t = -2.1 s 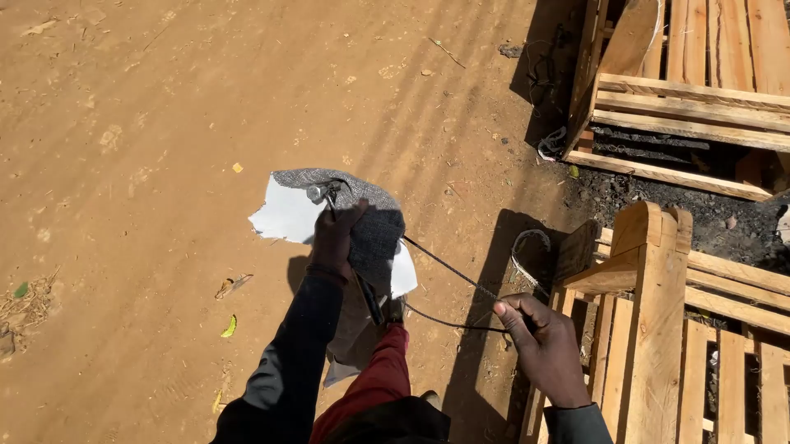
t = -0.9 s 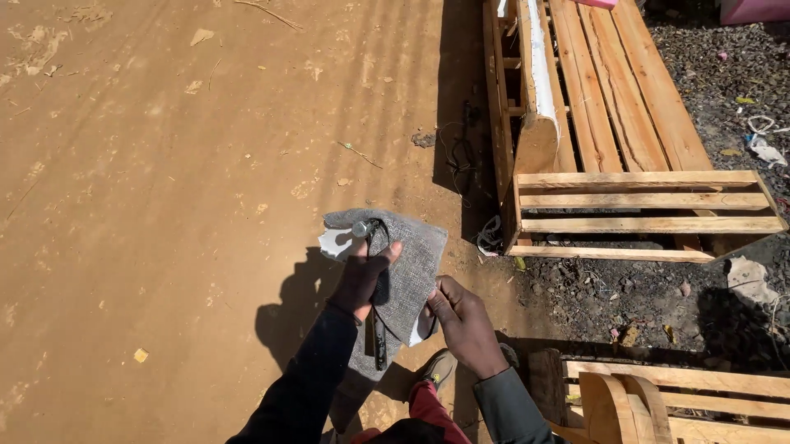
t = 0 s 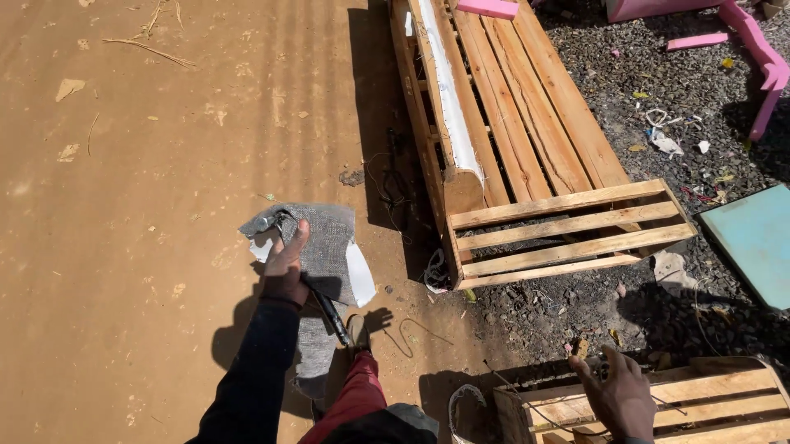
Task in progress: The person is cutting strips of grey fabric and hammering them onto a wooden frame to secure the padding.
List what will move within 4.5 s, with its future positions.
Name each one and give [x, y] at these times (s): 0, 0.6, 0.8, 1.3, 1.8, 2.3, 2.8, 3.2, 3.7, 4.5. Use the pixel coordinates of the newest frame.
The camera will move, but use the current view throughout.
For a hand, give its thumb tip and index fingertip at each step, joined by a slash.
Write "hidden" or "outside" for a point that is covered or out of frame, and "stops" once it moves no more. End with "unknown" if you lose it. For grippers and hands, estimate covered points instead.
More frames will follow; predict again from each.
grey fabric piece with white backing: [318, 259] [366, 186] [350, 167] [357, 74] [413, 22] outside outside outside outside outside
metal hammer with black handle: [309, 284] [335, 203] [321, 186] [335, 85] [390, 31] [393, 5] outside [387, 2] [374, 2] outside
left hand: [292, 268]/[305, 230] [361, 156]/[341, 168] [344, 139]/[322, 155] [367, 51]/[358, 69] [415, 7]/[408, 18] outside outside outside outside outside
right hand: [574, 353]/[604, 347] [405, 199]/[398, 203] [412, 188]/[409, 195] [440, 145]/[472, 152] [446, 129]/[460, 143] outside outside outside [521, 14]/[516, 11] [399, 45]/[399, 58]

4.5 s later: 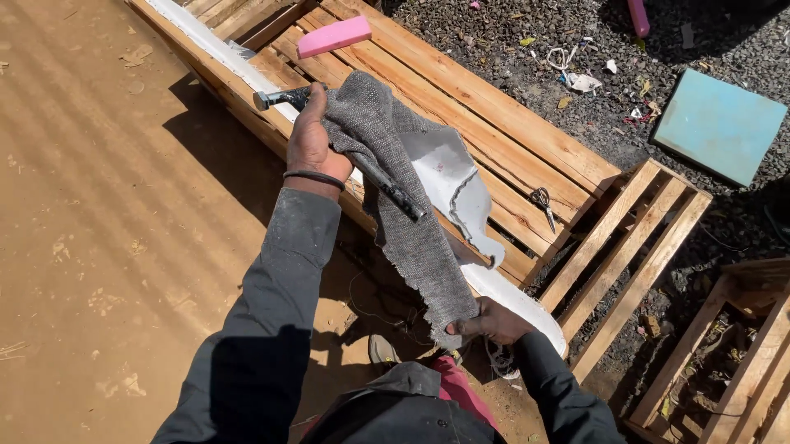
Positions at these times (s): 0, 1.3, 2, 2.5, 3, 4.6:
grey fabric piece with white backing: [407, 197] [453, 218] [449, 244] [434, 232] [463, 250] hidden
metal hammer with black handle: [346, 150] [428, 285] [404, 277] [401, 256] [370, 239] [433, 183]
left hand: [314, 82]/[340, 87] [454, 233]/[450, 236] [419, 210]/[419, 214] [404, 201]/[394, 205] [383, 202]/[381, 207] [426, 185]/[431, 181]
right hand: [445, 321]/[453, 330] [499, 180]/[518, 170] [480, 216]/[480, 216] [456, 285]/[452, 284] [478, 293]/[487, 300] unknown

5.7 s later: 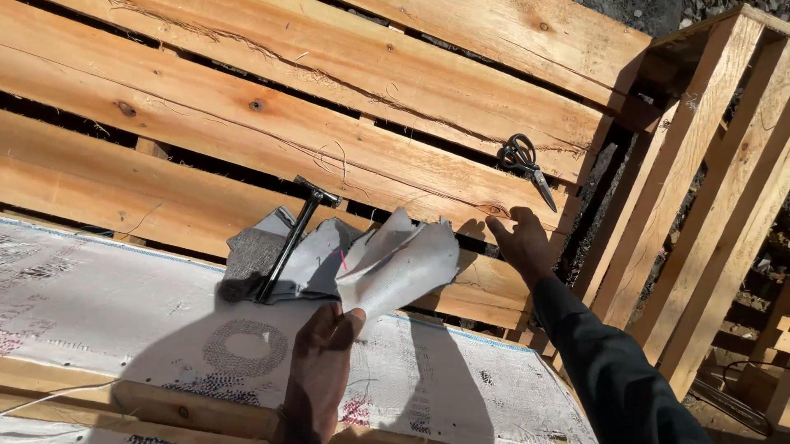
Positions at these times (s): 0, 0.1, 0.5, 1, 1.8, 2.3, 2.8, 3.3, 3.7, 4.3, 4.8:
grey fabric piece with white backing: [377, 265] [381, 263] [384, 278] [380, 301] outside outside outside outside outside outside outside
black-handled scissors: [528, 168] [528, 168] [527, 167] [436, 370] outside outside outside outside outside outside outside
left hand: [359, 313]/[343, 338] [363, 306]/[360, 319] [351, 297]/[362, 295] [385, 350]/[371, 380] outside outside outside outside outside outside outside
right hand: [488, 217]/[510, 209] [504, 210]/[529, 198] [534, 183]/[544, 179] [439, 407]/[447, 380] outside outside outside outside [140, 433]/outside outside outside

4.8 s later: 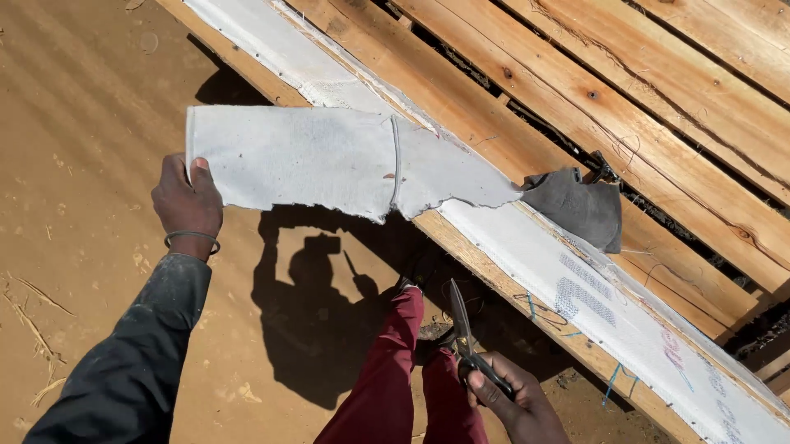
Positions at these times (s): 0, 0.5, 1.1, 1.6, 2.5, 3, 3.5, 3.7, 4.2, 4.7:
grey fabric piece with white backing: [358, 163] [360, 123] [371, 139] [378, 146] [521, 211] [512, 210] [498, 215] [497, 215] [478, 219] [464, 249]
black-handled scissors: [468, 348] [570, 225] [544, 235] [534, 229] [556, 278] [524, 322] [514, 284] [513, 289] [501, 274] [576, 199]
left hand: [199, 162]/[197, 175] [421, 160]/[406, 125] [448, 154]/[444, 122] [476, 158]/[470, 144] [481, 244]/[489, 242] [469, 246]/[465, 255] [489, 247]/[484, 253] [485, 252]/[485, 259] [470, 271]/[475, 267] [441, 248]/[445, 245]
right hand: [471, 368]/[465, 387] [570, 245]/[565, 268] [551, 251]/[551, 267] [544, 248]/[541, 257] [569, 324]/[543, 301] [527, 347]/[530, 365] [516, 308]/[520, 326] [515, 320]/[526, 336] [505, 305]/[513, 319] [556, 233]/[560, 253]

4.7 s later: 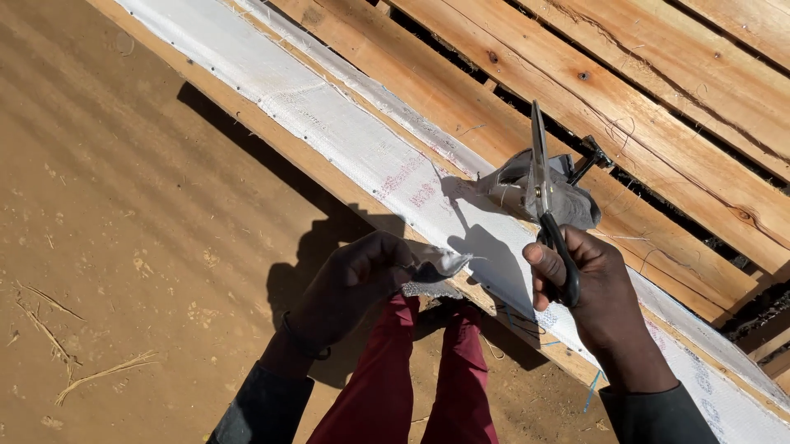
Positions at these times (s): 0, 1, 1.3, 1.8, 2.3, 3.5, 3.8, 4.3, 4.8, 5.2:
grey fabric piece with white backing: [430, 269] [710, 257] [637, 266] [535, 286] [537, 313] [498, 339] [489, 328] [486, 323] [478, 323] [477, 322]
black-handled scissors: [547, 210] outside outside [558, 335] [636, 403] [540, 424] [520, 424] outside [342, 416] [361, 429]
left hand: [406, 269]/[410, 266] [486, 250]/[485, 218] [501, 316]/[481, 307] [498, 299]/[487, 292] [490, 302]/[489, 283] [469, 365]/[449, 356] [447, 336]/[426, 336] [425, 343]/[434, 334] [419, 341]/[424, 330] [420, 345]/[421, 344]
right hand: [525, 247]/[532, 265] outside outside [521, 342]/[526, 355] [564, 373]/[573, 385] [494, 401]/[504, 410] [467, 402]/[478, 409] [351, 442]/outside [328, 419]/[286, 440] [358, 425]/[299, 437]

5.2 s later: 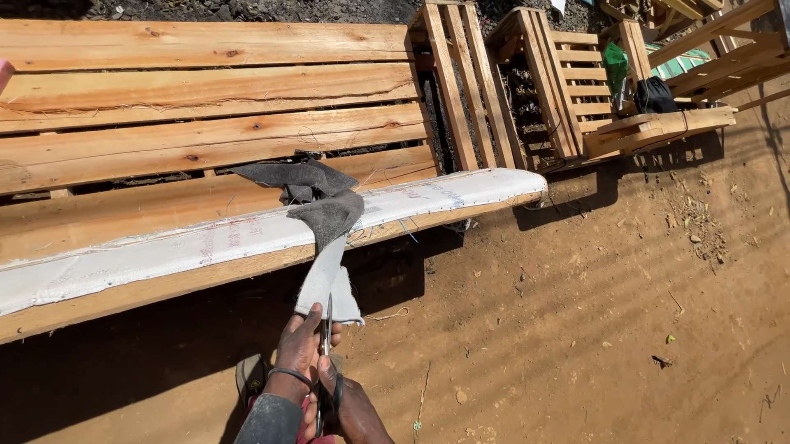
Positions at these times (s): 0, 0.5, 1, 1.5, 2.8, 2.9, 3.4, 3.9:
grey fabric piece with white backing: [328, 263] [326, 269] [316, 276] [239, 190] [341, 116] [321, 160] [305, 244] [304, 248]
black-handled scissors: [327, 352] [323, 366] [315, 377] [380, 297] [418, 111] [384, 149] [354, 238] [351, 240]
left hand: [318, 305]/[322, 311] [308, 315]/[314, 316] [301, 320]/[306, 315] [309, 257]/[304, 246] [302, 111]/[258, 127] [281, 178]/[268, 193] [254, 258]/[259, 270] [265, 276]/[244, 293]
right hand: [323, 350]/[306, 403] [317, 369]/[308, 422] [313, 376]/[308, 426] [353, 306]/[356, 322] [381, 122]/[393, 123] [351, 182]/[361, 178] [333, 272]/[339, 272] [329, 278]/[341, 276]

